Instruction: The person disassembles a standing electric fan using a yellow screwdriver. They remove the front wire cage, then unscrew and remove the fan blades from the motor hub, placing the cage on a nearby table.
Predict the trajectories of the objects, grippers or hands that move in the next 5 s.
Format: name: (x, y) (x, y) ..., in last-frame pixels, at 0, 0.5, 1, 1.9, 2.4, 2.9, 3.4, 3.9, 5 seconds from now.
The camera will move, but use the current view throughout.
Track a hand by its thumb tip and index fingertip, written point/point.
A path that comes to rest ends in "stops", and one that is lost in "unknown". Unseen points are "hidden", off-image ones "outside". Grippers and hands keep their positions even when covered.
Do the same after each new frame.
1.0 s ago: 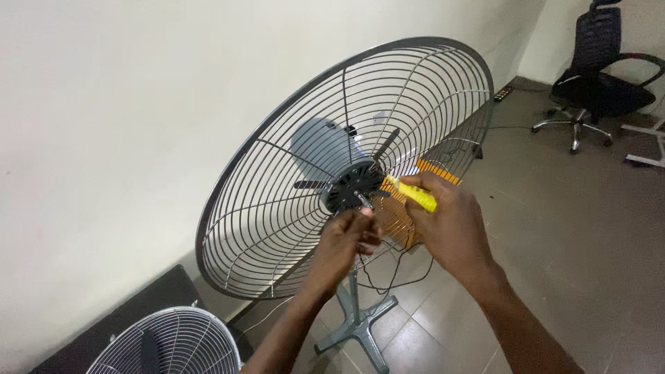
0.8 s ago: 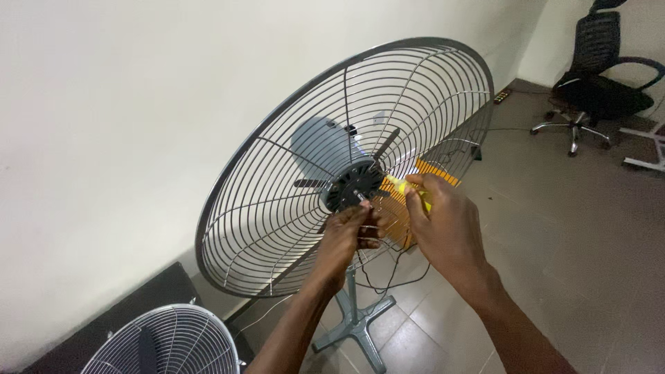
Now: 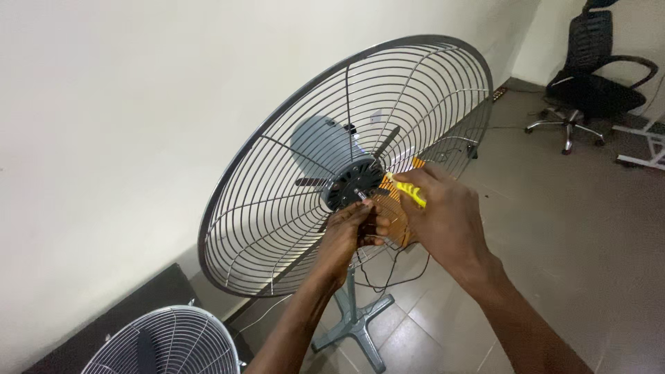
right hand: (398, 193)/(398, 172) (402, 196)/(412, 182) (393, 196)/(401, 170) (401, 188)/(406, 165) (398, 192)/(415, 167) (398, 190)/(407, 164) (394, 184)/(407, 157) (402, 188)/(407, 165) (394, 191)/(400, 160)

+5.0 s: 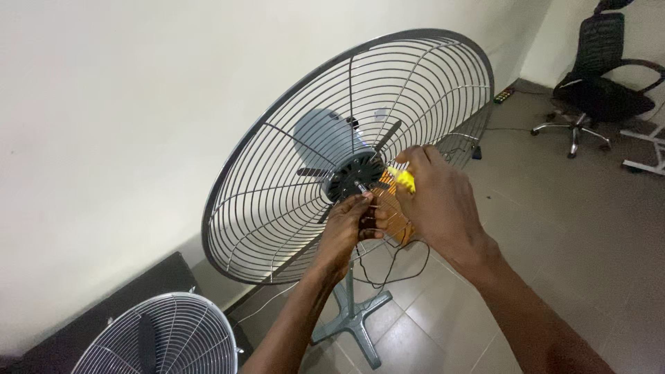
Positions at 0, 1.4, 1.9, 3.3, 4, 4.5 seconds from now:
yellow screwdriver: (403, 179) (404, 216) (401, 265) (495, 310) (430, 281) (427, 292)
left hand: (366, 196)/(378, 206) (354, 212)/(366, 216) (342, 242)/(353, 247) (494, 305)/(491, 309) (430, 272)/(428, 272) (427, 286)/(424, 286)
right hand: (396, 188)/(403, 157) (405, 225)/(405, 214) (400, 277)/(401, 264) (496, 320)/(495, 313) (464, 313)/(463, 313) (472, 298)/(470, 293)

